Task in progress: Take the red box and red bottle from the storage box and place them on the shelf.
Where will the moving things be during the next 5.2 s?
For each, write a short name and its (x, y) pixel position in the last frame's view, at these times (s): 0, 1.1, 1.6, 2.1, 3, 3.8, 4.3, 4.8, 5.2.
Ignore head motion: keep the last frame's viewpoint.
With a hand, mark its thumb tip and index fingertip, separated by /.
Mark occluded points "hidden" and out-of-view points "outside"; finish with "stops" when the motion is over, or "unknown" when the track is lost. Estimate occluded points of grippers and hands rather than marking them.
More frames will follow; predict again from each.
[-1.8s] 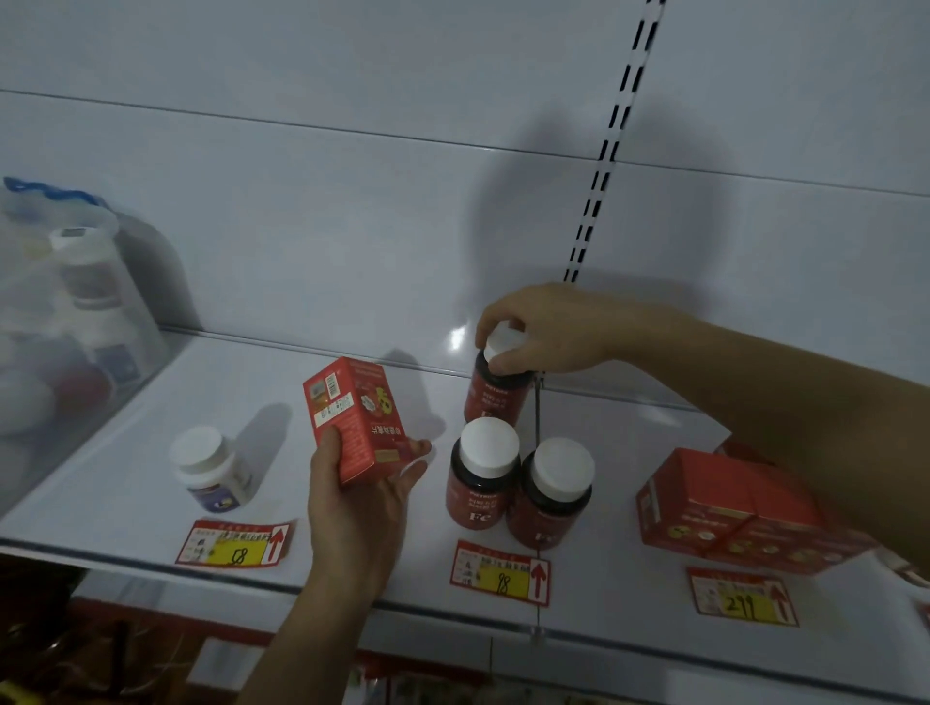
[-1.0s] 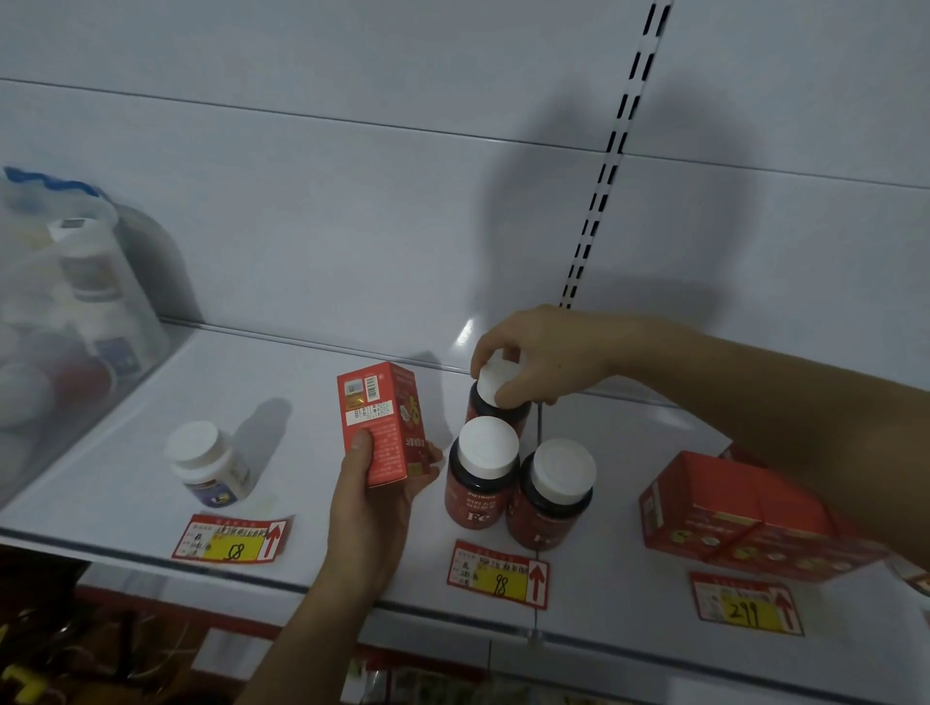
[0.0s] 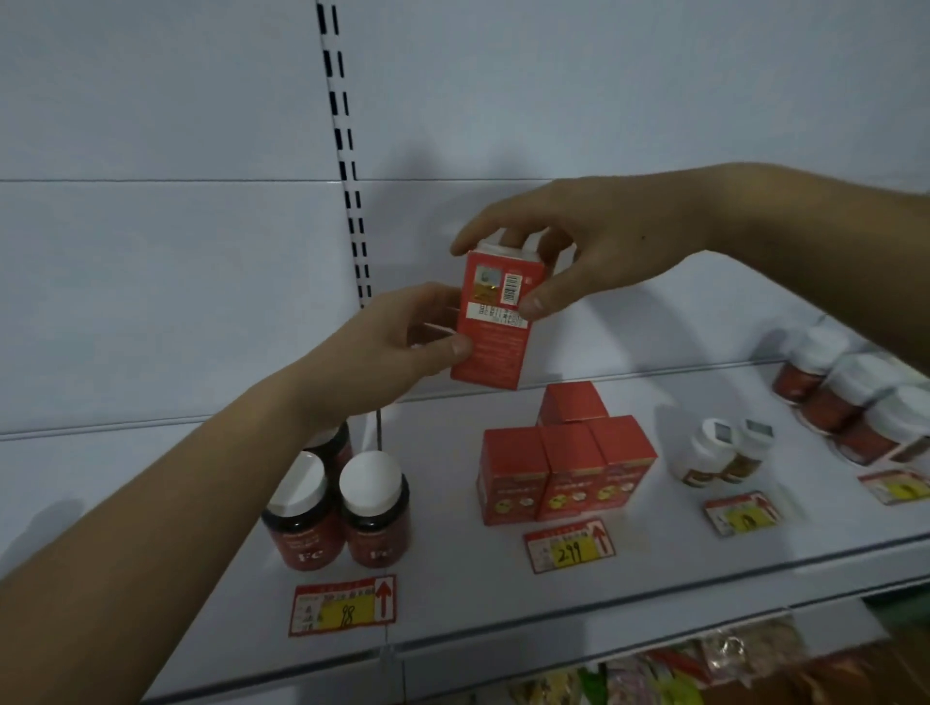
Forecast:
red carton box: (497, 317) (529, 398) (533, 409) (527, 410) (483, 334) (508, 385) (533, 402) (527, 408) (527, 408)
left hand: (476, 340)/(481, 307) (536, 487)/(494, 448) (546, 483)/(513, 430) (483, 404)/(469, 347) (472, 376)/(460, 343) (511, 387)/(506, 343) (550, 416)/(532, 389) (513, 363)/(499, 364) (85, 350)/(84, 320)
right hand: (509, 310)/(458, 252) (531, 409)/(496, 388) (531, 406)/(496, 408) (506, 399)/(484, 378) (512, 287)/(498, 282) (589, 353)/(570, 346) (586, 401)/(567, 385) (574, 365)/(555, 349) (313, 333)/(291, 279)

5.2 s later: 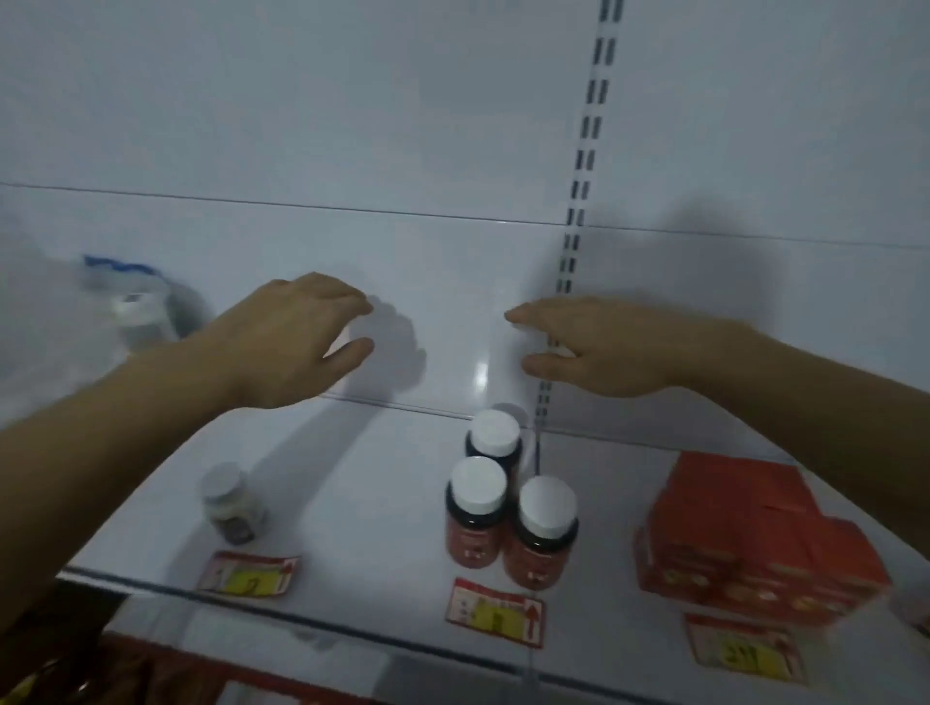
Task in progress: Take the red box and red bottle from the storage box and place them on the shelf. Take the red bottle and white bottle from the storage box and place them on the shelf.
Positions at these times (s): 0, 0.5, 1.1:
left hand: (373, 340)/(360, 315) outside outside
right hand: (525, 358)/(508, 306) (75, 341)/(63, 295) outside

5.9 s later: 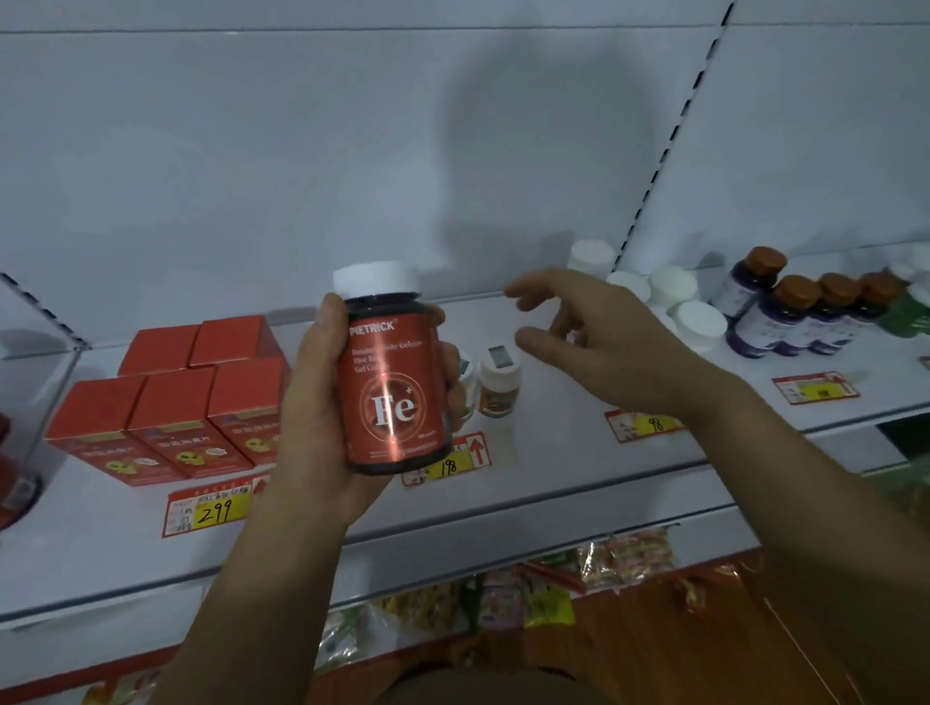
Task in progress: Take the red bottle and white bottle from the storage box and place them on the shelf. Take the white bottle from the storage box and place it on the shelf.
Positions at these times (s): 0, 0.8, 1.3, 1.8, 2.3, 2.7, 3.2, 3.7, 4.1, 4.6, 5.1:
red Fe bottle with white cap: (389, 371) (796, 379) (588, 378) outside outside outside outside outside stops
left hand: (353, 300)/(440, 319) (833, 288)/(832, 345) (545, 307)/(672, 335) outside outside outside outside outside outside unknown
right hand: (519, 333)/(508, 294) outside (790, 340)/(741, 328) outside outside outside outside outside outside outside outside

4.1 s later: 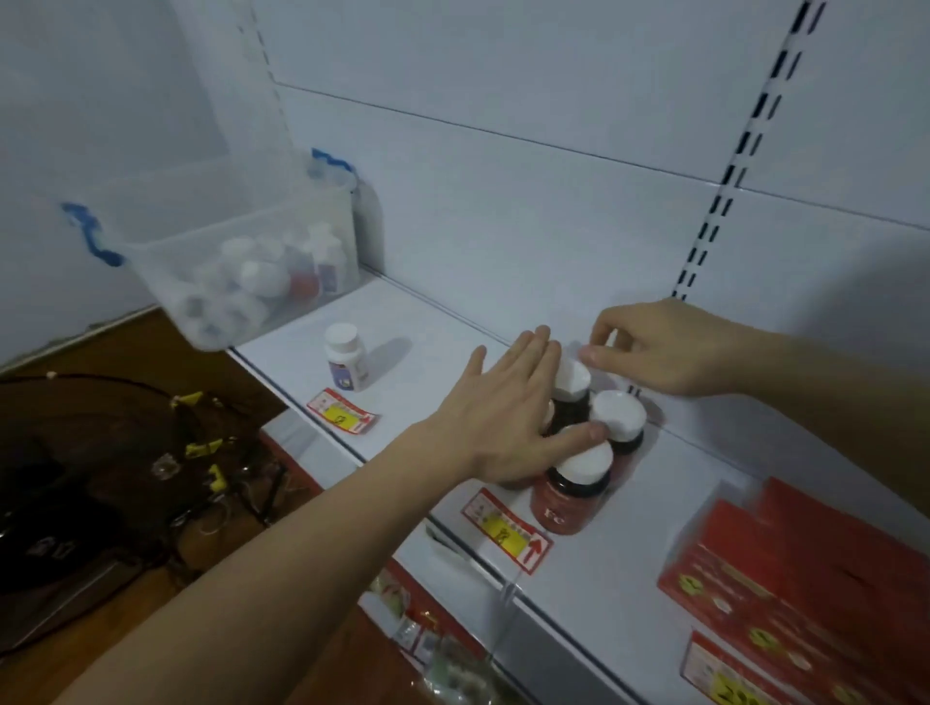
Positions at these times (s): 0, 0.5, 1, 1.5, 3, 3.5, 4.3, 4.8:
white bottle with blue label: hidden hidden hidden hidden (241, 122) (354, 230) (366, 358) (359, 364)
white bottle with blue label: hidden hidden hidden (144, 163) outside (110, 152) (182, 210) (189, 212)
left hand: (602, 425)/(556, 337) (205, 185)/(199, 175) (189, 205)/(198, 200) (180, 190)/(180, 165) (87, 75)/(99, 64) (196, 201)/(242, 205) (288, 235)/(303, 241) (275, 217)/(314, 240)
right hand: (577, 349)/(593, 355) (318, 227)/(311, 204) (215, 220)/(217, 211) (197, 209)/(201, 196) (279, 114)/(273, 117) (390, 233)/(393, 217) (372, 356)/(383, 336) (356, 375)/(376, 339)

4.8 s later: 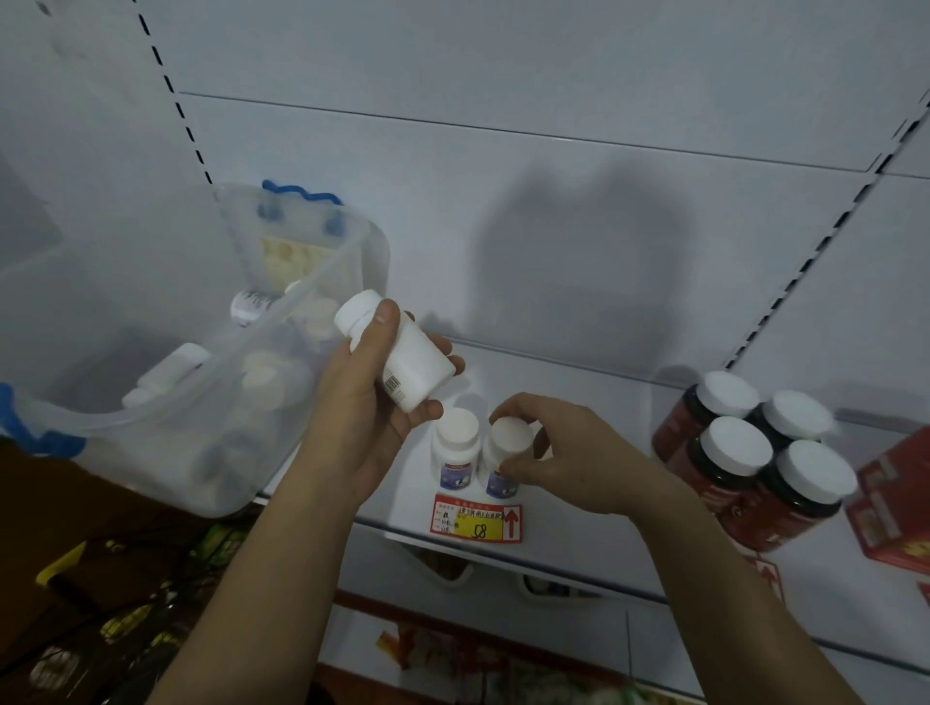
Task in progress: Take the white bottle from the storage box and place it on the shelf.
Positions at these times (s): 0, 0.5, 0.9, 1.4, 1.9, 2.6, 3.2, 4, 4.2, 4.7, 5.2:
white bottle with blue label: (395, 349) (441, 348) (439, 321) (471, 361) (463, 390) stops
white bottle with blue label: (169, 374) (169, 374) (169, 374) (169, 374) (169, 374) (169, 374) (144, 330) (106, 264) (104, 268) (58, 249) (154, 202)
white bottle with blue label: (296, 299) (296, 299) (296, 299) (296, 299) (296, 299) (296, 299) (296, 299) (296, 299) (296, 299) (271, 283) (325, 193)
left hand: (394, 303)/(413, 317) (365, 292)/(431, 287) (446, 366)/(418, 305) (484, 469)/(443, 387) (488, 466)/(464, 405) (283, 343)/(317, 291) (34, 319)/(51, 308) (110, 282)/(50, 219) (104, 284)/(50, 247) (80, 252)/(22, 233) (142, 166)/(205, 166)
right hand: (496, 470)/(492, 415) (395, 307)/(399, 282) (435, 284)/(407, 272) (475, 353)/(450, 341) (461, 400)/(442, 382) (335, 248)/(326, 248) (176, 400)/(133, 385) (89, 228)/(36, 189) (190, 274)/(166, 261) (259, 264)/(260, 264) (329, 130)/(333, 145)

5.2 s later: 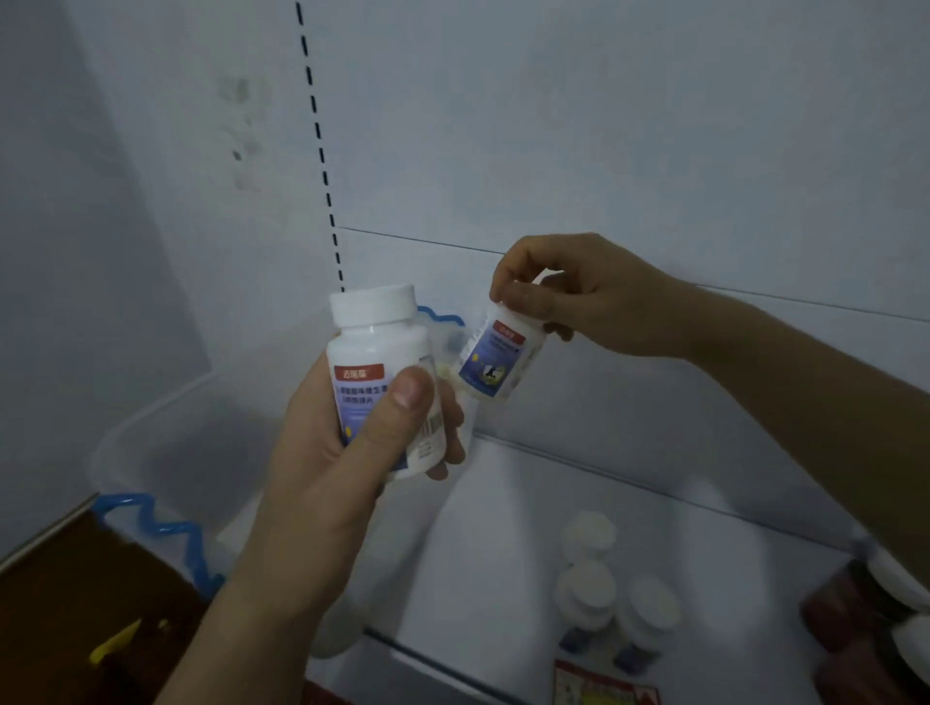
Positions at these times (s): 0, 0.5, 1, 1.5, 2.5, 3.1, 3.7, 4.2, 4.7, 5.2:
white bottle with blue label: (385, 381) (544, 414) (553, 472) (541, 489) (602, 475) (590, 492) stops
white bottle with blue label: (501, 350) (676, 421) (661, 541) (638, 549) stops
white bottle with blue label: (431, 442) (431, 442) (431, 442) (431, 442) (431, 442) (431, 442) (431, 442) (431, 442) (393, 405) (270, 350)
left hand: (428, 384)/(439, 354) (592, 417)/(587, 407) (609, 475)/(581, 463) (551, 526)/(553, 476) (562, 534)/(555, 493) (564, 530)/(579, 505) (394, 404)/(385, 354) (344, 439)/(334, 403) (349, 428)/(323, 369) (309, 371)/(278, 349)
right hand: (505, 291)/(504, 301) (693, 397)/(670, 376) (662, 536)/(637, 503) (638, 558)/(617, 524) (610, 477)/(588, 446) (603, 504)/(570, 477) (447, 357)/(430, 341) (413, 443)/(407, 416) (408, 394)/(390, 373) (364, 435)/(329, 419)

